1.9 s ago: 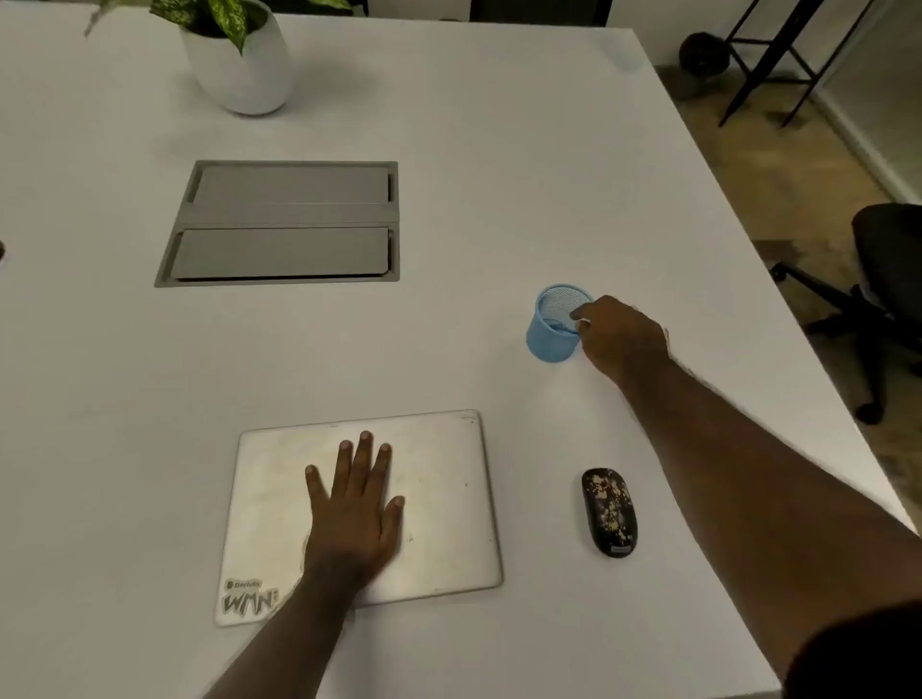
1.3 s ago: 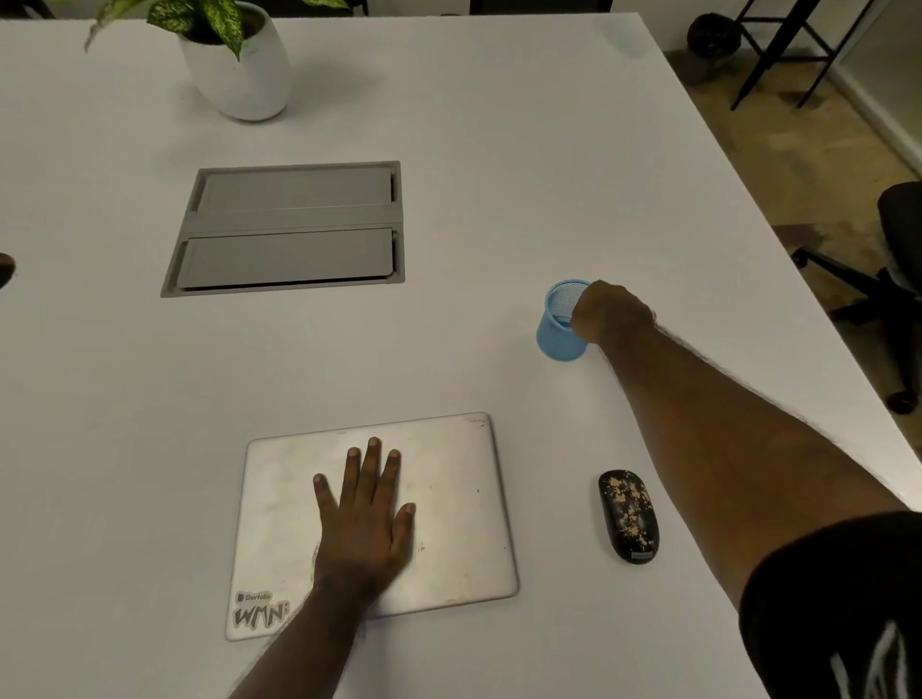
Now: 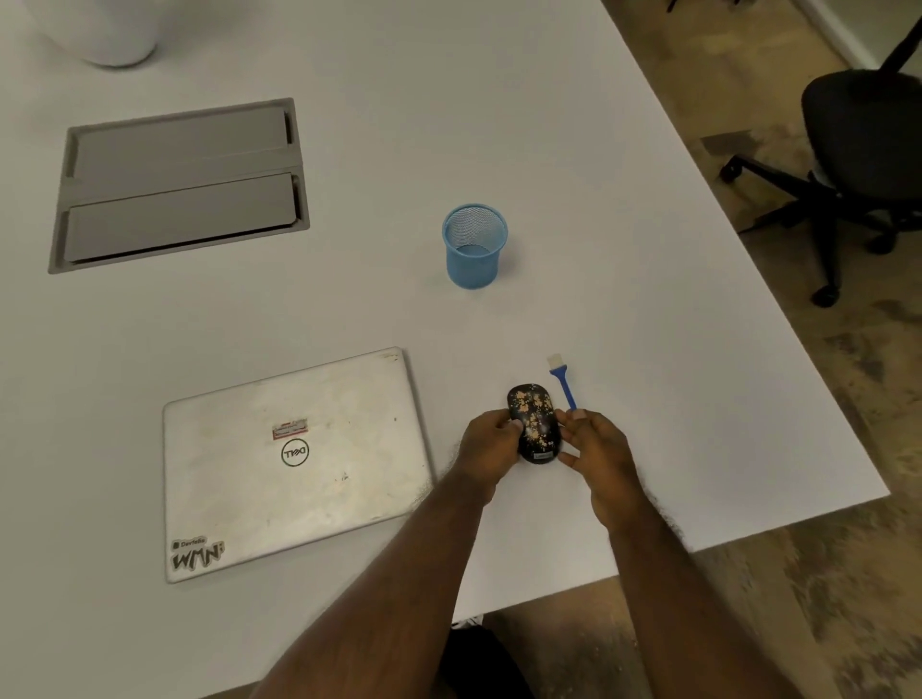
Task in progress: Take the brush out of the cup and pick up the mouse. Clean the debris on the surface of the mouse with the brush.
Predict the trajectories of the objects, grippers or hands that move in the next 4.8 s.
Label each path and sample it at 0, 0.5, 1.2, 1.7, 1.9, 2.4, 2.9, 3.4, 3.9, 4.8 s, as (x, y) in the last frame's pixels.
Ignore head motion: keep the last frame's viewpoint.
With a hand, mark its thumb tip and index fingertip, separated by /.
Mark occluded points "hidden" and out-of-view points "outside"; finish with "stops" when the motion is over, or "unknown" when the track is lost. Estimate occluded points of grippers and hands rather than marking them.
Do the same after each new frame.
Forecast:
small blue brush with white bristles: (566, 386) (573, 400) (618, 490) outside outside outside outside outside outside outside
black computer mouse: (534, 422) (536, 432) (549, 511) (617, 605) (671, 670) outside outside outside outside outside
left hand: (514, 425)/(528, 423) (519, 429)/(524, 425) (535, 501)/(565, 503) (599, 587)/(631, 604) (656, 649)/(695, 672) outside outside outside outside outside
right hand: (575, 413)/(561, 410) (582, 429)/(566, 423) (632, 537)/(607, 527) outside outside outside outside outside outside outside

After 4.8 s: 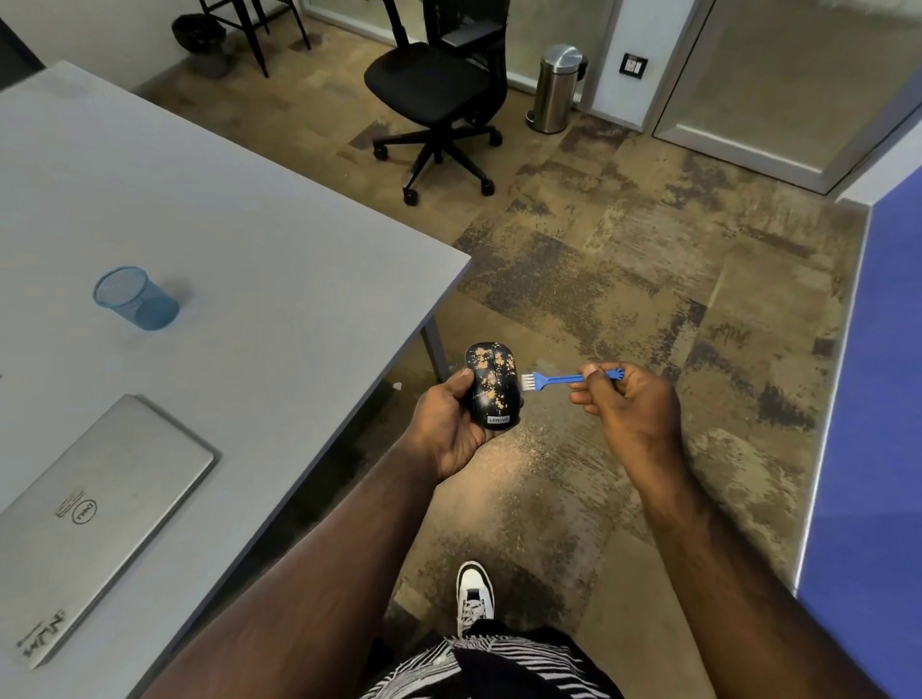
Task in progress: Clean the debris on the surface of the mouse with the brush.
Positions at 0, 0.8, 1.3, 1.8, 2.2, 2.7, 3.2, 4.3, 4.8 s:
small blue brush with white bristles: (571, 379) (566, 383) (581, 375) (578, 378) (584, 367) (577, 367) (576, 361) (588, 365) (589, 355)
black computer mouse: (493, 385) (493, 389) (498, 394) (502, 395) (506, 396) (509, 398) stops
left hand: (470, 376)/(496, 377) (471, 382)/(498, 380) (477, 385)/(504, 387) (479, 385)/(506, 384) (483, 387)/(508, 386) (486, 389)/(513, 388) stops
right hand: (588, 364)/(582, 369) (584, 368)/(578, 374) (597, 362)/(591, 368) (593, 364)/(586, 368) (599, 354)/(594, 364) (596, 352)/(591, 355) (598, 347)/(592, 351) (605, 349)/(598, 353) (608, 341)/(599, 350)

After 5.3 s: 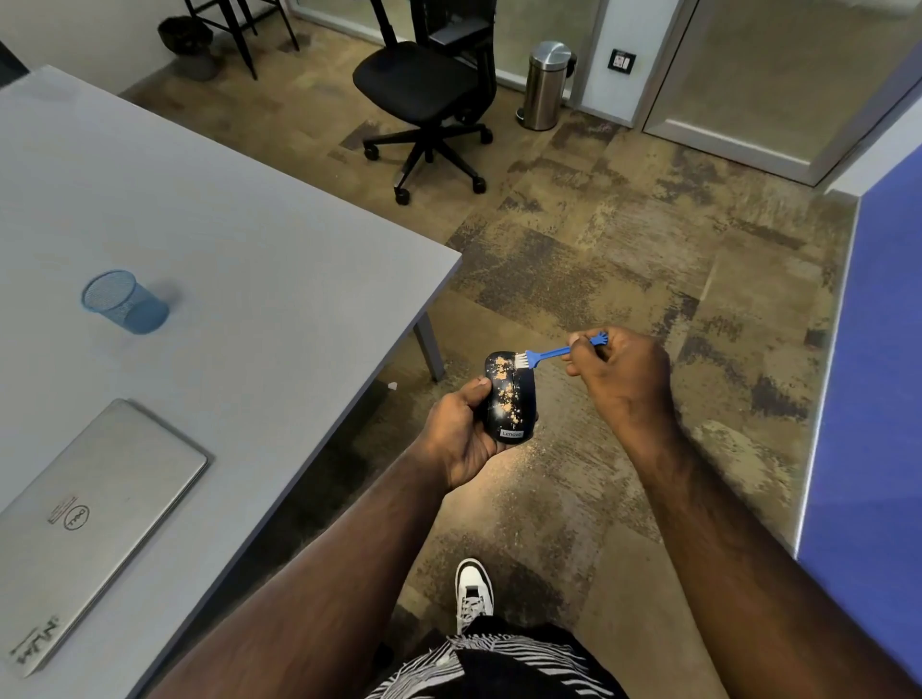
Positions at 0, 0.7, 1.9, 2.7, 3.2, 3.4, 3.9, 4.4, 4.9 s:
small blue brush with white bristles: (560, 352) (575, 339) (584, 369) (583, 370) (588, 352) (580, 357) (593, 355) (573, 403) (581, 402)
right hand: (578, 332)/(573, 342) (591, 322)/(588, 329) (596, 347)/(595, 354) (598, 353)/(594, 356) (604, 338)/(598, 340) (596, 342)/(592, 345) (612, 341)/(604, 342) (593, 387)/(584, 385) (602, 393)/(594, 388)

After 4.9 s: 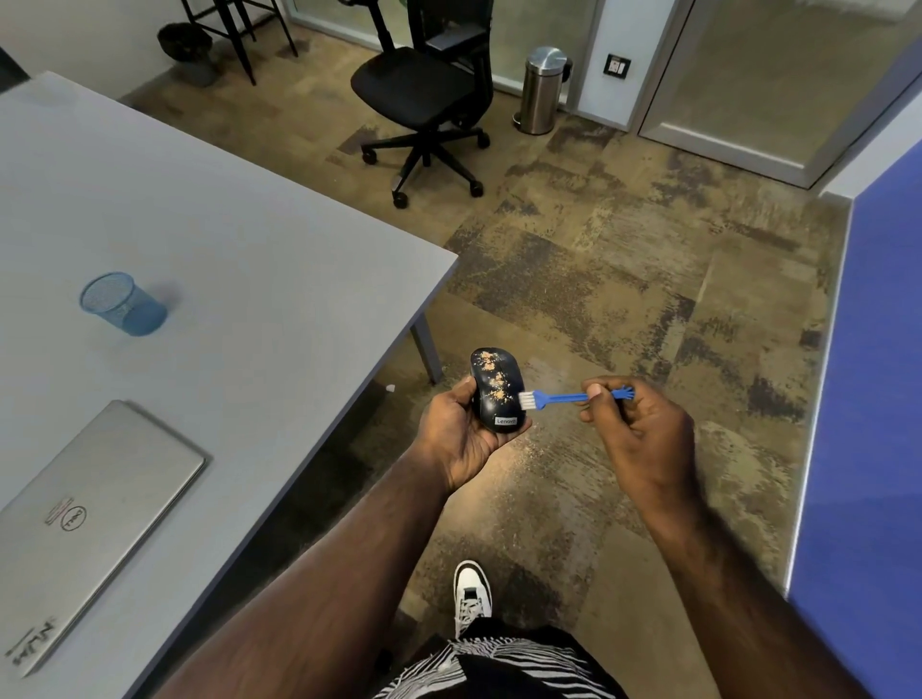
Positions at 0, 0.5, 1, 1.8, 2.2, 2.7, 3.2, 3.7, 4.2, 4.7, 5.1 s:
small blue brush with white bristles: (575, 398) (583, 396) (580, 395) (549, 408) (575, 386) (578, 382) (596, 366) (567, 386) (569, 376) (595, 366) (597, 365)
black computer mouse: (498, 389) (501, 388) (498, 385) (506, 387) (506, 390) (507, 389) (513, 389) (515, 391) stops
left hand: (477, 381)/(508, 379) (478, 381)/(511, 382) (476, 378)/(509, 378) (484, 376)/(513, 376) (486, 381)/(510, 382) (487, 379)/(513, 379) (493, 378)/(519, 376) (493, 380)/(522, 382) stops
right hand: (595, 389)/(587, 384) (600, 385)/(593, 382) (597, 384)/(592, 382) (565, 397)/(560, 390) (594, 375)/(587, 372) (595, 373)/(589, 369) (615, 352)/(609, 355) (583, 370)/(580, 369) (586, 360)/(582, 360) (613, 353)/(606, 350) (617, 353)/(610, 352)

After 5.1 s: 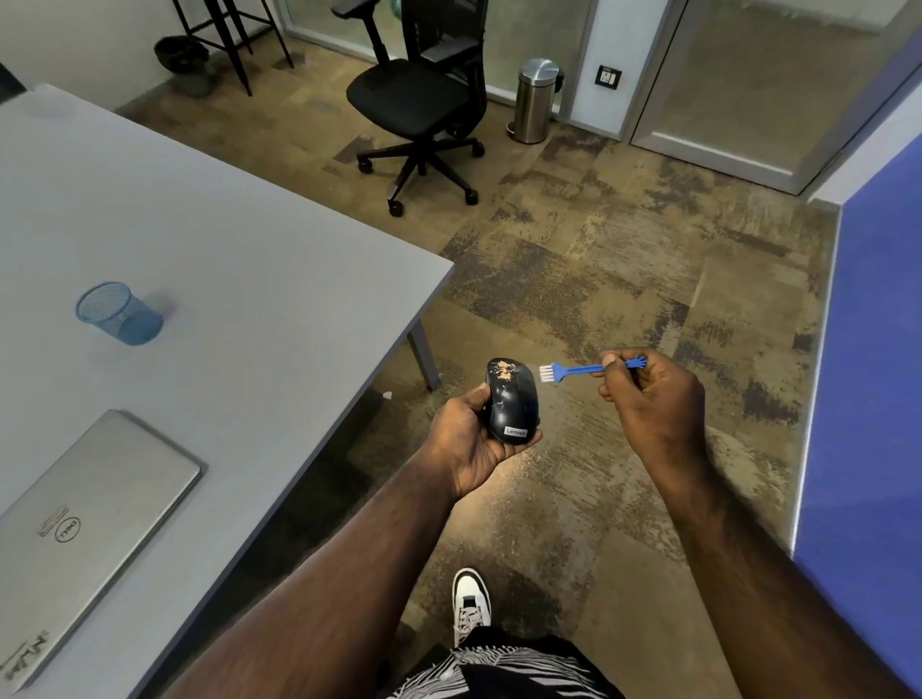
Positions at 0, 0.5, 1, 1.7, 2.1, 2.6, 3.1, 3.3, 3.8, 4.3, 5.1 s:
small blue brush with white bristles: (591, 369) (593, 370) (567, 363) (570, 366) (580, 362) (575, 367) (584, 364) (559, 367) (562, 353) (555, 361) (567, 352)
black computer mouse: (511, 401) (517, 402) (519, 407) (523, 413) stops
left hand: (491, 389)/(521, 392) (496, 392)/(527, 395) (495, 394)/(526, 398) (502, 401)/(532, 405) (503, 406)/(532, 409) (498, 402)/(530, 406) (495, 402)/(529, 406) (501, 402)/(534, 407) (503, 407)/(532, 409) (501, 406)/(530, 408) (495, 407)/(526, 409)
right hand: (610, 357)/(604, 356) (611, 355)/(607, 357) (583, 352)/(579, 350) (586, 353)/(581, 350) (595, 347)/(594, 347) (589, 352)/(586, 351) (601, 348)/(598, 358) (575, 350)/(571, 354) (577, 337)/(574, 338) (568, 340)/(568, 342) (581, 335)/(580, 335)

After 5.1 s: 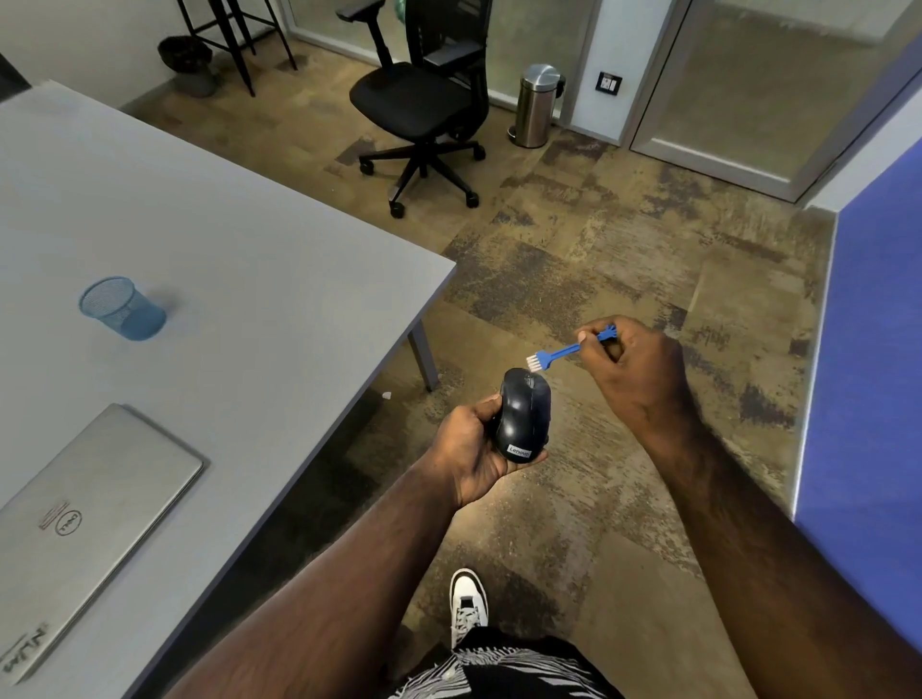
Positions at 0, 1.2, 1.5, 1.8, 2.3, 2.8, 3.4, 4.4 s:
small blue brush with white bristles: (571, 349) (565, 359) (563, 358) (557, 377) (565, 367) (572, 358) (581, 343) (571, 334)
black computer mouse: (523, 414) (513, 403) (514, 401) (507, 399) (506, 390) (500, 386) (503, 388) (508, 396)
left hand: (499, 403)/(529, 406) (489, 394)/(526, 399) (489, 394)/(528, 397) (482, 390)/(519, 393) (481, 382)/(523, 383) (476, 384)/(526, 384) (480, 385)/(532, 383) (484, 386)/(530, 386)
right hand: (585, 331)/(584, 332) (578, 347)/(570, 347) (579, 346)/(568, 344) (570, 364)/(561, 366) (584, 353)/(575, 352) (593, 345)/(583, 344) (604, 332)/(593, 328) (591, 319)/(583, 317)

